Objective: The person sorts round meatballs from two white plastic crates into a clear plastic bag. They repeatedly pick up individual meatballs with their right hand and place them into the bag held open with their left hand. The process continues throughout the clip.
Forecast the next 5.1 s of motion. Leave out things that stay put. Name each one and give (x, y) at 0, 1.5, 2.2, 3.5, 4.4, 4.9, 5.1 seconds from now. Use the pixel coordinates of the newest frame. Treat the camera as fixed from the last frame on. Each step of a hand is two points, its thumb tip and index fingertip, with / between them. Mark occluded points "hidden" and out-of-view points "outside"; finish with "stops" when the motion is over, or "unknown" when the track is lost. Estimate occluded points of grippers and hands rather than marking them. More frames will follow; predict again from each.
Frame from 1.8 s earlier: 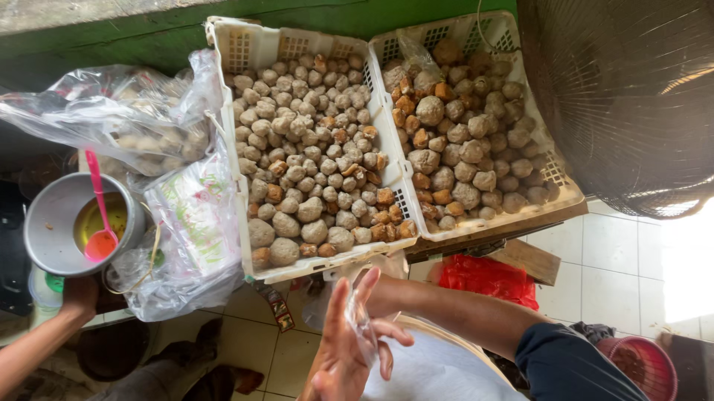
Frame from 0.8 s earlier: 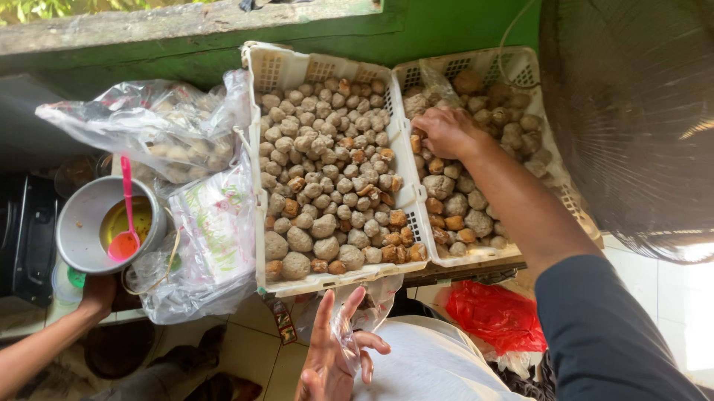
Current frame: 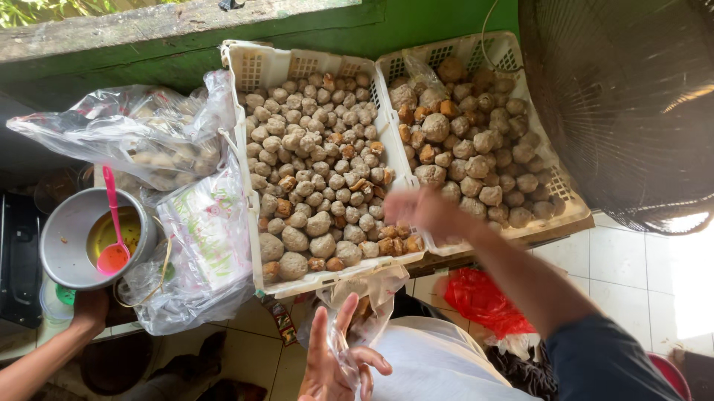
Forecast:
clear plastic bag: (363, 305) (355, 325) (342, 325) (348, 318) (348, 320) (354, 327) (347, 324)
handful of golden fried meatballs: hidden hidden hidden (399, 147) (414, 150) (456, 181) (451, 197)
left hand: (309, 383)/(319, 309) outside/(330, 310) (293, 400)/(318, 320) (330, 362)/(353, 307) (346, 350)/(345, 311) (329, 336)/(309, 315) (324, 347)/(307, 309)
right hand: (395, 219)/(392, 217) (391, 267)/(380, 266) (406, 174)/(409, 172) (400, 171)/(394, 158) (416, 157)/(412, 148) (473, 161)/(452, 159) (460, 179)/(446, 179)

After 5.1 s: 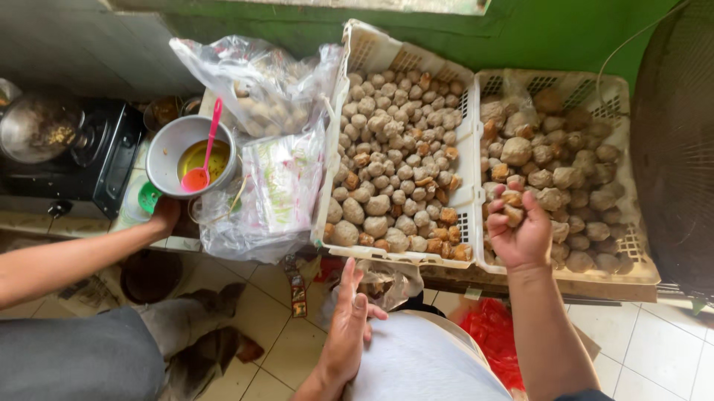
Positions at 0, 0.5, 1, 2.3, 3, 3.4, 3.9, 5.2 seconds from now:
clear plastic bag: (382, 286) (385, 278) (388, 286) (397, 285) (400, 284) (408, 284) (410, 285) (418, 287)
small bunch of golden fried meatballs: hidden hidden (482, 210) (484, 219) (395, 289) hidden hidden hidden
left hand: (358, 296)/(346, 263) (337, 340)/(346, 273) (330, 330)/(345, 275) (351, 310)/(363, 263) (335, 318)/(356, 259) (341, 315)/(358, 261) (344, 313)/(360, 260) (343, 324)/(364, 264)
right hand: (527, 192)/(512, 190) (351, 302)/(349, 313) (466, 242)/(465, 242) (482, 228)/(479, 215) (408, 301)/(395, 281) (502, 249)/(511, 243) (503, 250)/(481, 227) (511, 213)/(503, 199)

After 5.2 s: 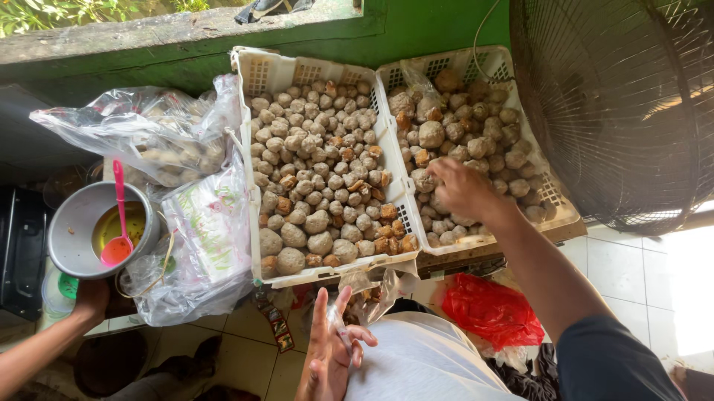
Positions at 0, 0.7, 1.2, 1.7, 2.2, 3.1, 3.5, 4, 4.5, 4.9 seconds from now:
clear plastic bag: (374, 294) (368, 302) (357, 299) (364, 302) (359, 306) (355, 311) (329, 315) (345, 300) stops
bunch of browned meatball pieces: (388, 212) (388, 212) (388, 212) (380, 212) (376, 210) (387, 233) hidden hidden hidden hidden
handful of browned meatball pieces: (283, 205) (283, 205) (283, 205) (283, 205) (283, 205) (283, 205) (283, 205) (285, 199) (299, 190) (316, 200)
left hand: (306, 359)/(319, 287) (307, 365)/(319, 292) (303, 378)/(319, 293) (304, 377)/(317, 297) (297, 384)/(306, 302) (305, 378)/(313, 298) (286, 393)/(300, 302) (292, 377)/(301, 295) (294, 368)/(302, 291) (297, 368)/(305, 292)
right hand: (446, 193)/(436, 182) (420, 167)/(410, 150) (346, 313)/(343, 312) (382, 211)/(392, 213) (381, 201)/(384, 201) (386, 240)/(376, 234) (352, 317)/(348, 311) (282, 214)/(285, 203) (304, 202)/(298, 197) (303, 221)/(293, 217)

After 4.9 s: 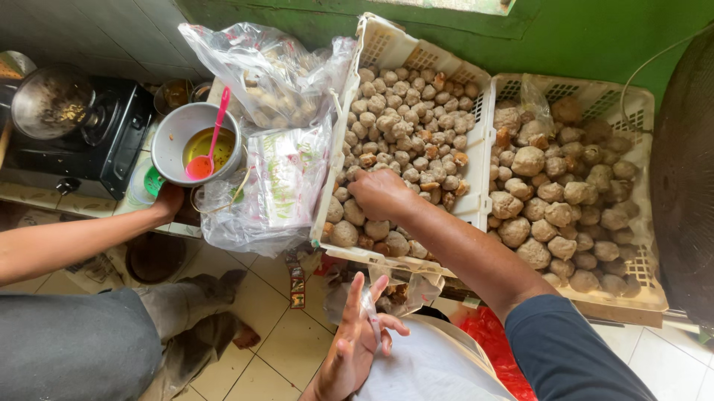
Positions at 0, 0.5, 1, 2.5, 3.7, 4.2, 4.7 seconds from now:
clear plastic bag: (396, 294) (386, 298) (387, 294) (407, 286) (383, 309) (405, 297) (418, 291)
handful of browned meatball pieces: (386, 185) (402, 206) (385, 300) hidden hidden hidden hidden
cluster of golden fried pieces: hidden (433, 251) (433, 251) (428, 243) (424, 277) hidden hidden
left hand: (332, 340)/(355, 270) (330, 342)/(359, 274) (311, 348)/(346, 275) (325, 344)/(357, 273) (329, 351)/(366, 278) (313, 348)/(354, 279) (331, 348)/(359, 278)
right hand: (369, 201)/(361, 194) (409, 216)/(398, 205) (389, 309)/(382, 295) (432, 253)/(424, 242) (423, 275)/(412, 270) (429, 252)/(428, 252) (422, 244)/(414, 240)

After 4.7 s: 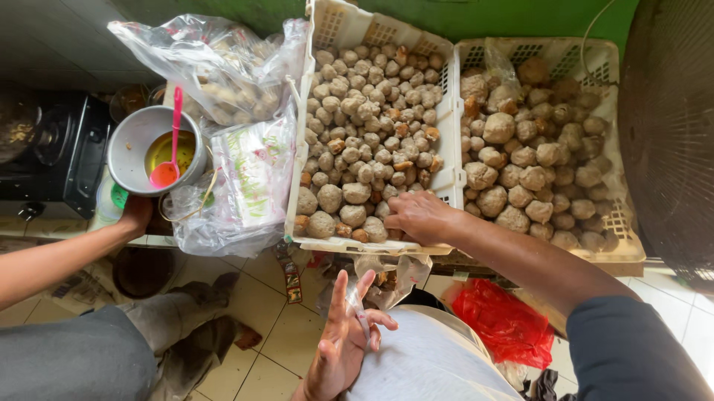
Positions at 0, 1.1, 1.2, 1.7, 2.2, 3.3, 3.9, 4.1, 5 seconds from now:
clear plastic bag: (388, 280) (387, 275) (383, 279) (357, 291) (332, 276) hidden (357, 284) stops
small golden fried meatball: (393, 232) (374, 234) (387, 222) hidden hidden hidden hidden hidden hidden
left hand: (312, 346)/(339, 272) (317, 335)/(341, 266) (312, 338)/(338, 267) (284, 362)/(321, 278) (356, 299)/(358, 294) (328, 267)/(330, 275) (280, 229)/(282, 218) (288, 184)/(288, 169) (276, 167)/(272, 172)
right hand: (404, 231)/(395, 228) (385, 236)/(365, 231) (394, 220)/(373, 220) (357, 291)/(353, 295) (448, 306)/(444, 297) (454, 299)/(455, 289) (470, 235)/(478, 223) (482, 229)/(489, 216) (485, 223)/(488, 211)

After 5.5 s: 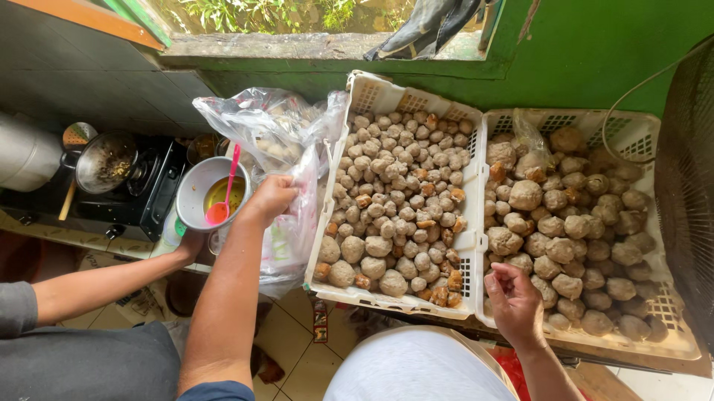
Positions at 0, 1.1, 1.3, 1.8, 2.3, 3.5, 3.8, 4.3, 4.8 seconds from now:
white plastic bag with pink print: hidden (289, 200) (289, 198) (313, 257) (398, 276) (296, 322) (266, 334) (270, 327) (239, 153)
second white plastic bag: hidden hidden hidden hidden hidden hidden hidden (242, 369) (254, 386)
left hand: (302, 184)/(304, 189) (262, 204)/(270, 199) (283, 208)/(281, 195) (322, 212)/(318, 200) (286, 223)/(283, 209) (268, 372)/(272, 387) (276, 364)/(281, 358) (249, 379)/(248, 373) (250, 394)/(246, 381)
right hand: (488, 280)/(492, 269) (304, 179)/(283, 167) (288, 204)/(285, 191) (348, 287)/(345, 272) (451, 217)/(442, 219) (347, 313)/(374, 301) (267, 379)/(266, 359) (279, 274)/(277, 264) (292, 113)/(294, 113)

